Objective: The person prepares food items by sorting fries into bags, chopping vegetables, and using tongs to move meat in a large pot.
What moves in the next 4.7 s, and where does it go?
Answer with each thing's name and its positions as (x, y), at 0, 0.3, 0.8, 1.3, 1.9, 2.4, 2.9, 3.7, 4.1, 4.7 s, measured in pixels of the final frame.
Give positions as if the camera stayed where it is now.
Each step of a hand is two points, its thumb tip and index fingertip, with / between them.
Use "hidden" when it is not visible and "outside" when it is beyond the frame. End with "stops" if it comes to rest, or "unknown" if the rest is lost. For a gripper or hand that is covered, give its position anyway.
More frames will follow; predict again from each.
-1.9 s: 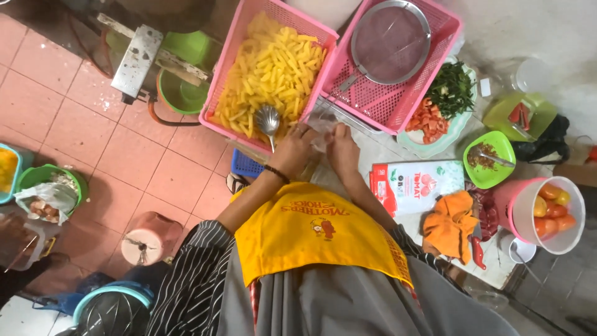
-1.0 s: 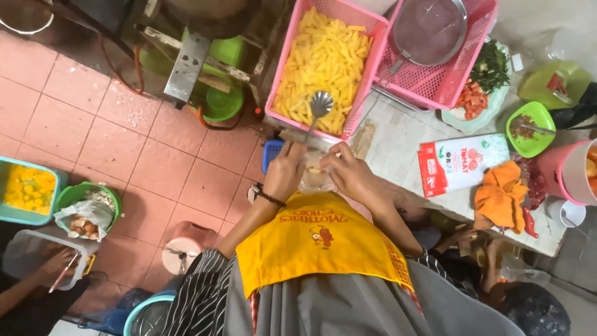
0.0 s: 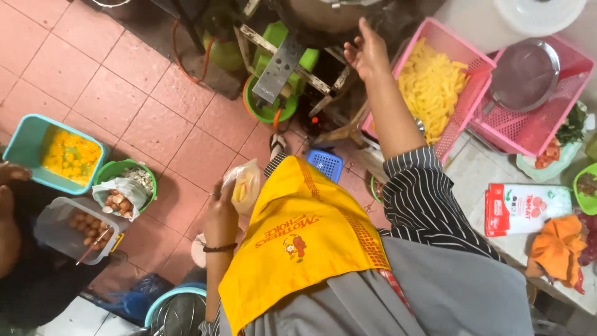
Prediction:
clear plastic bag: (243, 185) (225, 118) (228, 19) outside outside outside outside outside outside outside
metal tongs: hidden (350, 15) outside outside outside outside outside outside outside outside
left hand: (226, 200)/(232, 181) (208, 133)/(212, 112) (212, 32)/(217, 7) outside outside outside outside outside outside outside
right hand: (364, 19)/(361, 29) (353, 3)/(353, 10) (386, 21)/outside outside outside outside outside outside outside outside

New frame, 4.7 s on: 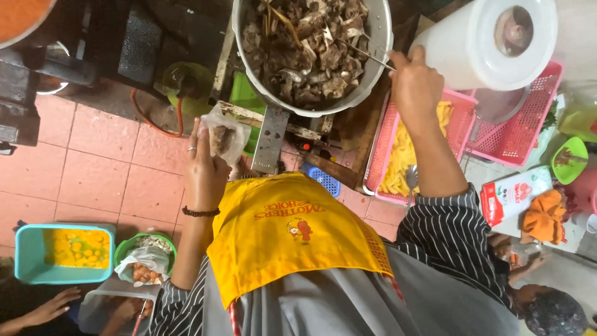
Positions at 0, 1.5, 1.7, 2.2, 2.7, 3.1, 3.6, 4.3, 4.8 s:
clear plastic bag: (225, 136) (225, 138) (228, 140) (219, 145) (216, 144) (221, 137) (212, 146) (212, 147) (217, 143)
metal tongs: (371, 57) (377, 55) (359, 69) (384, 35) (384, 30) (361, 59) (371, 62) (377, 75) (340, 81)
left hand: (216, 159)/(206, 129) (212, 160)/(205, 129) (213, 160)/(207, 129) (209, 165)/(199, 136) (205, 164)/(197, 135) (210, 161)/(201, 131) (205, 167)/(191, 137) (204, 168)/(191, 138) (207, 164)/(196, 134)
right hand: (391, 74)/(389, 56) (409, 77)/(402, 63) (378, 79)/(375, 62) (410, 52)/(413, 36) (415, 54)/(413, 45) (391, 73)/(383, 68) (394, 74)/(396, 57) (400, 88)/(400, 76) (364, 94)/(363, 77)

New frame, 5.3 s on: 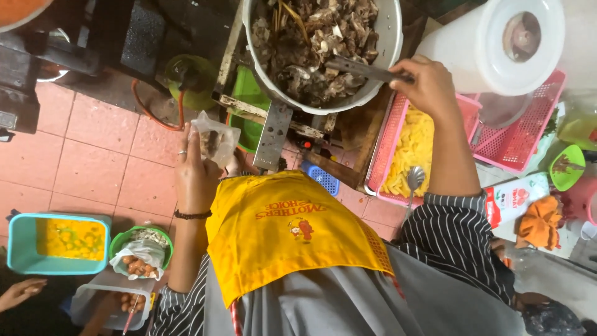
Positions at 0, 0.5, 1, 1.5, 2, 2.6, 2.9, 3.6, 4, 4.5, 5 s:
clear plastic bag: (215, 141) (222, 139) (230, 136) (281, 111) (295, 73) (316, 87) (328, 92) (296, 86) (304, 102) (284, 116) (272, 211)
metal tongs: (368, 71) (334, 83) (369, 77) (356, 76) (364, 88) (373, 95) (380, 95) (388, 45) hidden hidden hidden
left hand: (207, 161)/(194, 131) (211, 162)/(203, 133) (219, 157)/(210, 127) (267, 128)/(263, 90) (282, 91)/(275, 34) (307, 100)/(312, 55) (311, 104)/(324, 60) (284, 100)/(289, 47) (290, 119)/(316, 68) (255, 125)/(263, 103) (214, 255)/(223, 240)
right hand: (390, 86)/(393, 71) (359, 90)/(359, 81) (390, 94)/(389, 83) (371, 100)/(373, 87) (390, 104)/(397, 94) (422, 107)/(413, 95) (414, 118)/(411, 100) (410, 75)/(422, 60) (311, 89)/(330, 38) (298, 70)/(310, 70) (304, 137)/(311, 129)

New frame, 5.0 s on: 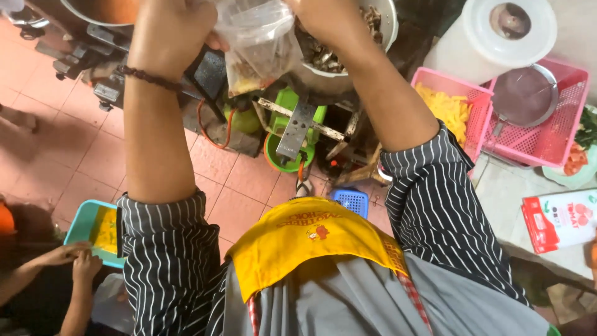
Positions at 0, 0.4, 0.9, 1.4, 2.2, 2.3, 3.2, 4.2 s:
clear plastic bag: (258, 45) (261, 113) (434, 141) (536, 193) (491, 155) stops
red and white Tomat bag packet: (562, 220) (562, 220) (562, 220) (562, 220) (562, 220) (562, 220) (581, 205) (591, 210)
left hand: (205, 12)/(212, 5) (229, 84)/(231, 91) (430, 131)/(453, 117) (567, 180)/(596, 175) (493, 148)/(502, 139) (497, 151)/(503, 140) (471, 211)/(469, 199) (517, 213)/(503, 208)
right hand: outside/(295, 3) (333, 150)/(332, 141) (347, 272)/(346, 256) (422, 270)/(432, 259) (492, 249)/(491, 251) (497, 246)/(496, 250) (554, 208)/(561, 205) (525, 217)/(527, 210)

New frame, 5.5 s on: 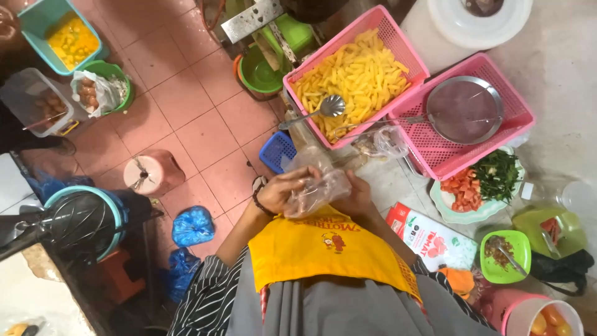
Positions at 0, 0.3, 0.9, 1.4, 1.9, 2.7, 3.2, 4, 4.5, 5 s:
clear plastic bag: (315, 184) (319, 178) (339, 171) (346, 184) (336, 182) (385, 190) (392, 192) (409, 198) (408, 202) (425, 197)
small metal spoon: (509, 258) (509, 258) (509, 258) (509, 258) (509, 258) (509, 258) (508, 260) (505, 273) (495, 284) (500, 247)
left hand: (298, 177)/(315, 172) (296, 181)/(304, 153) (327, 171)/(322, 166) (336, 182)/(340, 181) (327, 176)/(335, 173) (376, 182)/(389, 174) (382, 180)/(394, 175) (403, 185)/(416, 185) (406, 190)/(416, 190) (417, 187)/(433, 183)
right hand: (349, 172)/(324, 174) (330, 193)/(326, 164) (343, 183)/(340, 176) (342, 186)/(343, 179) (335, 189)/(338, 180) (494, 268)/(496, 267) (513, 263)/(518, 278) (510, 287)/(506, 283) (497, 299)/(497, 296) (524, 273)/(517, 268)

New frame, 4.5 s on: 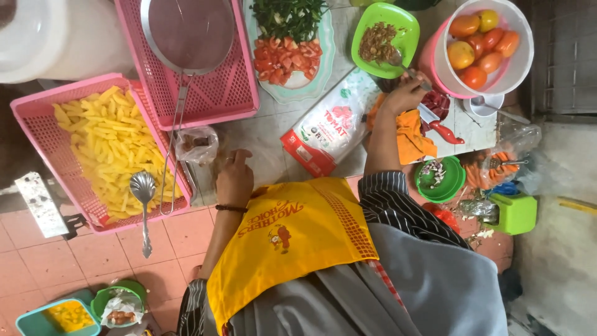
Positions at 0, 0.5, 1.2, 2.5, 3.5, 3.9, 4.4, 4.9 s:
clear plastic bag: (258, 168) (265, 138) (273, 136) (237, 182) (183, 244) (183, 249) (173, 247) (172, 247)
scalloped metal serving spoon: (144, 197) (144, 197) (144, 197) (144, 197) (120, 148) (136, 122) (154, 125) (145, 133)
small metal spoon: (407, 70) (350, 82) (335, 93) (374, 54) stops
left hand: (244, 166)/(248, 154) (249, 145)/(252, 123) (259, 146)/(258, 119) (226, 194)/(218, 169) (178, 256)/(160, 243) (180, 259)/(163, 247) (168, 260)/(154, 251) (166, 261)/(150, 250)
right hand: (422, 76)/(420, 73) (385, 74)/(379, 76) (364, 90)/(359, 90) (219, 128)/(204, 119) (75, 172)/(72, 160) (104, 135)/(109, 130) (122, 106)/(129, 104) (120, 110)/(126, 111)

